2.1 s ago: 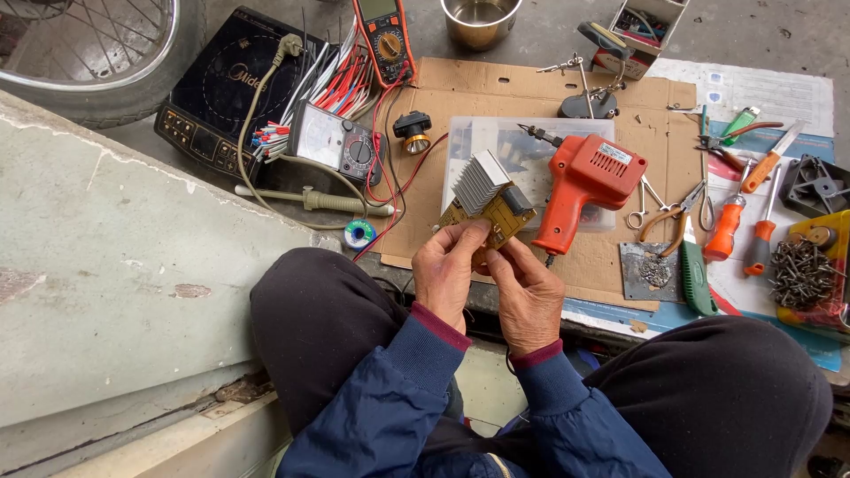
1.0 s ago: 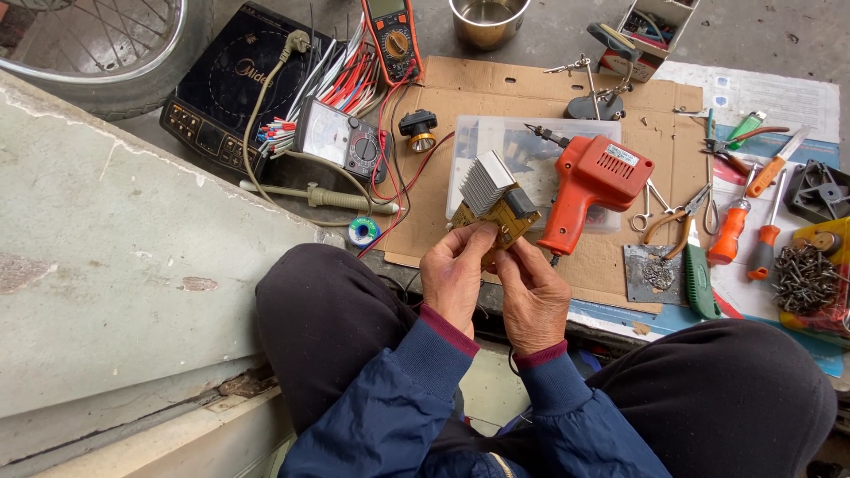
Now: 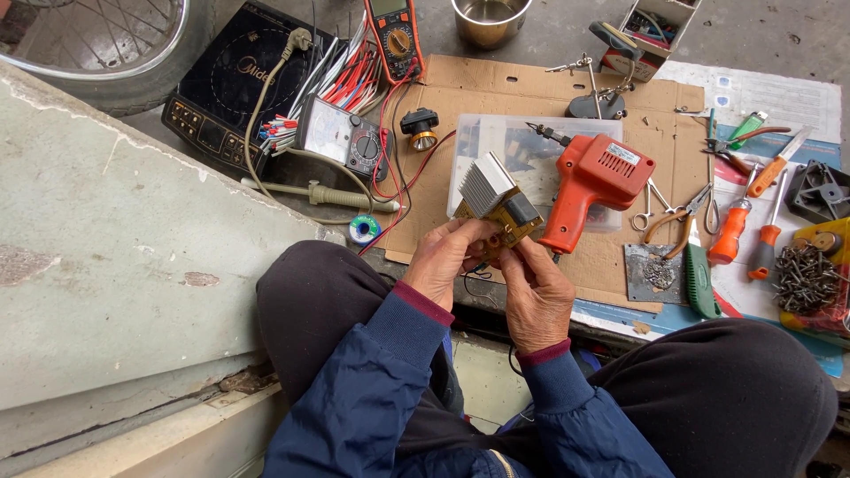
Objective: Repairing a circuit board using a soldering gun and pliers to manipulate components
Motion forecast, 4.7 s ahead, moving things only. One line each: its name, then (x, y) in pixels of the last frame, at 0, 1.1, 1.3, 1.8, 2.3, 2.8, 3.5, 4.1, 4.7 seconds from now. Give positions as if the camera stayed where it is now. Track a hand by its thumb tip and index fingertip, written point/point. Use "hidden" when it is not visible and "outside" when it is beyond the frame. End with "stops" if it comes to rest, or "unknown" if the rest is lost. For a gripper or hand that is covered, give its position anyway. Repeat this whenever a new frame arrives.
circuit board with heatsink: (497, 214) (498, 214) (501, 210) (512, 206) (519, 202) (520, 195) (510, 189) (500, 188) (504, 194)
left hand: (501, 225)/(491, 230) (510, 228)/(503, 236) (510, 227)/(507, 231) (517, 224)/(515, 228) (517, 219)/(516, 222) (520, 214)/(512, 215) (516, 212)/(507, 209) (514, 236)/(506, 215) (486, 207)/(484, 207)
right hand: (502, 251)/(509, 224) (502, 252)/(514, 225) (502, 248)/(515, 222) (513, 243)/(527, 218) (519, 240)/(532, 216) (519, 239)/(532, 213) (507, 237)/(518, 208) (508, 238)/(510, 211) (502, 228)/(487, 209)

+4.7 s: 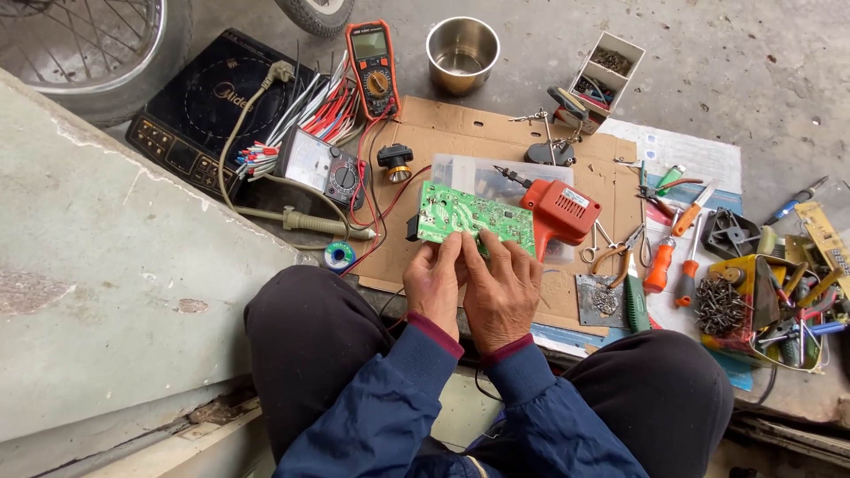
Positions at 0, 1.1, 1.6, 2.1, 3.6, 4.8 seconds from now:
orange soldering gun: (558, 214) (578, 215) (604, 283) (546, 294) stops
left hand: (459, 233)/(456, 234) (437, 232)/(443, 232) (445, 234)/(454, 232) stops
right hand: (474, 254)/(462, 236) (557, 223)/(558, 234) (548, 305)/(643, 243) (507, 319)/(516, 303) (504, 316)/(515, 297) (505, 315)/(511, 304)

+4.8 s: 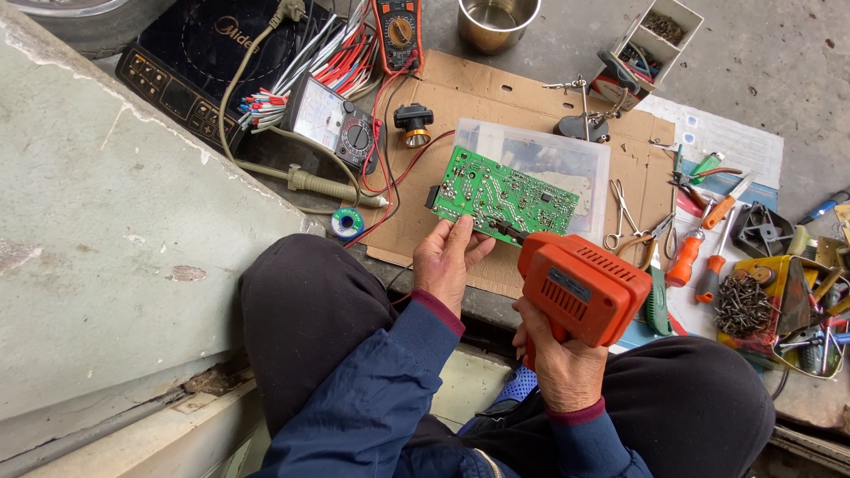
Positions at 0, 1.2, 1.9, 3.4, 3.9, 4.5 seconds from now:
circuit board with heatsink: (505, 198) (506, 201) (515, 217) (502, 226) (527, 234) (540, 235)
orange soldering gun: (578, 288) (572, 287) (677, 281) (613, 276) stops
left hand: (466, 220)/(474, 223) (465, 221)/(473, 229) (472, 225)/(480, 230) (502, 249)/(501, 231) (508, 254)/(517, 232) (531, 260)/(533, 248)
right hand: (525, 309)/(531, 297) (522, 310)/(534, 292) (617, 265)/(623, 261) (551, 278)/(569, 267) stops

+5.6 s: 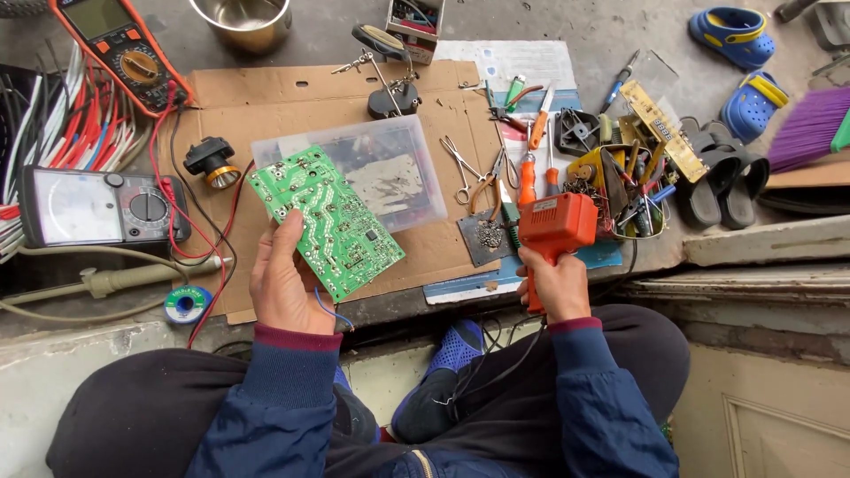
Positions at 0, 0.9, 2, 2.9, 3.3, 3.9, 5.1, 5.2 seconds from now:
circuit board with heatsink: (325, 223) (361, 231) (324, 251) (330, 249) stops
orange soldering gun: (554, 232) (549, 235) (401, 260) (399, 259) (401, 259) (401, 259) (418, 253) (422, 251)
left hand: (297, 218)/(285, 213) (332, 227)/(326, 226) (318, 247)/(306, 246) (318, 257)/(311, 248) stops
right hand: (525, 251)/(524, 266) (516, 257)/(518, 267) (376, 295)/(383, 294) (375, 301)/(381, 274) (376, 302)/(381, 277) (377, 304)/(383, 280) (382, 291)/(394, 259) (386, 291)/(397, 262)

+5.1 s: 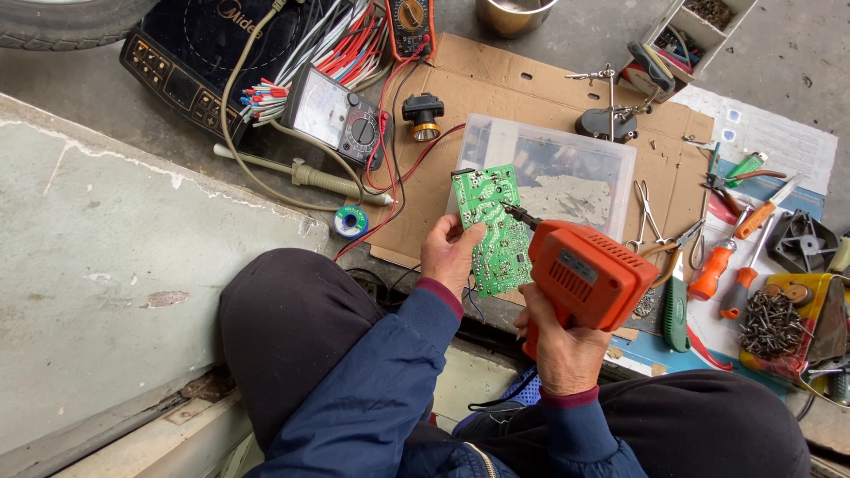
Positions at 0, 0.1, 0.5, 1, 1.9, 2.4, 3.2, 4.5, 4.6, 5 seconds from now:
right hand: (529, 293)/(555, 269) (531, 294)/(554, 274) (528, 296)/(546, 278) (526, 297)/(539, 282) stops

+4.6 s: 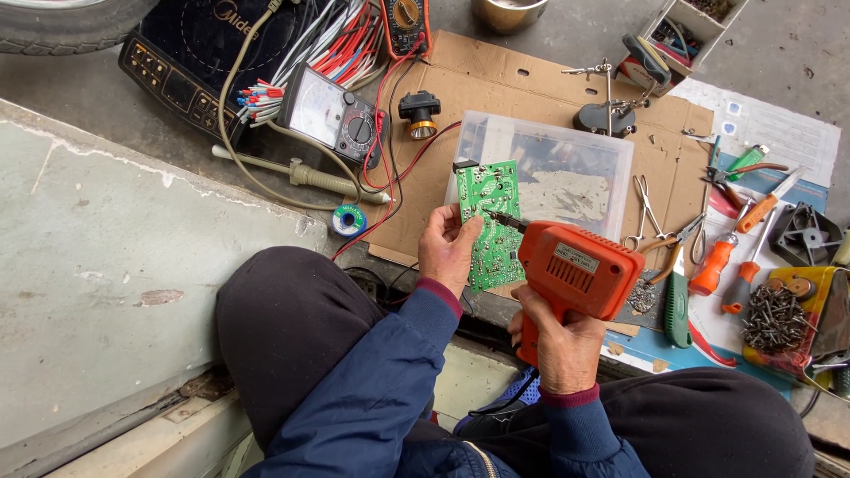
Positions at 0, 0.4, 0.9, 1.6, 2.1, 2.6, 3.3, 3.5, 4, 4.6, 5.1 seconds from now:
circuit board with heatsink: (491, 224) (493, 224) (494, 204) (517, 214) (516, 216) (497, 228) stops
orange soldering gun: (575, 274) (578, 273) (653, 297) (657, 302) (655, 292) (626, 249) (622, 257) (616, 256) stops
left hand: (479, 224)/(466, 212) (482, 225)/(472, 211) (487, 227)/(486, 207) (495, 240)/(498, 215) (499, 240)/(506, 212) (498, 248)/(513, 219) (505, 261)/(506, 238) (501, 263)/(499, 240) (499, 264)/(492, 241) (497, 261)/(495, 242) (503, 262)/(501, 242)
right hand: (525, 296)/(534, 282) (527, 295)/(536, 282) (593, 294)/(603, 283) (598, 297)/(604, 286) (599, 286)/(602, 277) (566, 246)/(585, 244) (568, 248)/(584, 251) (566, 249)/(582, 253) stops

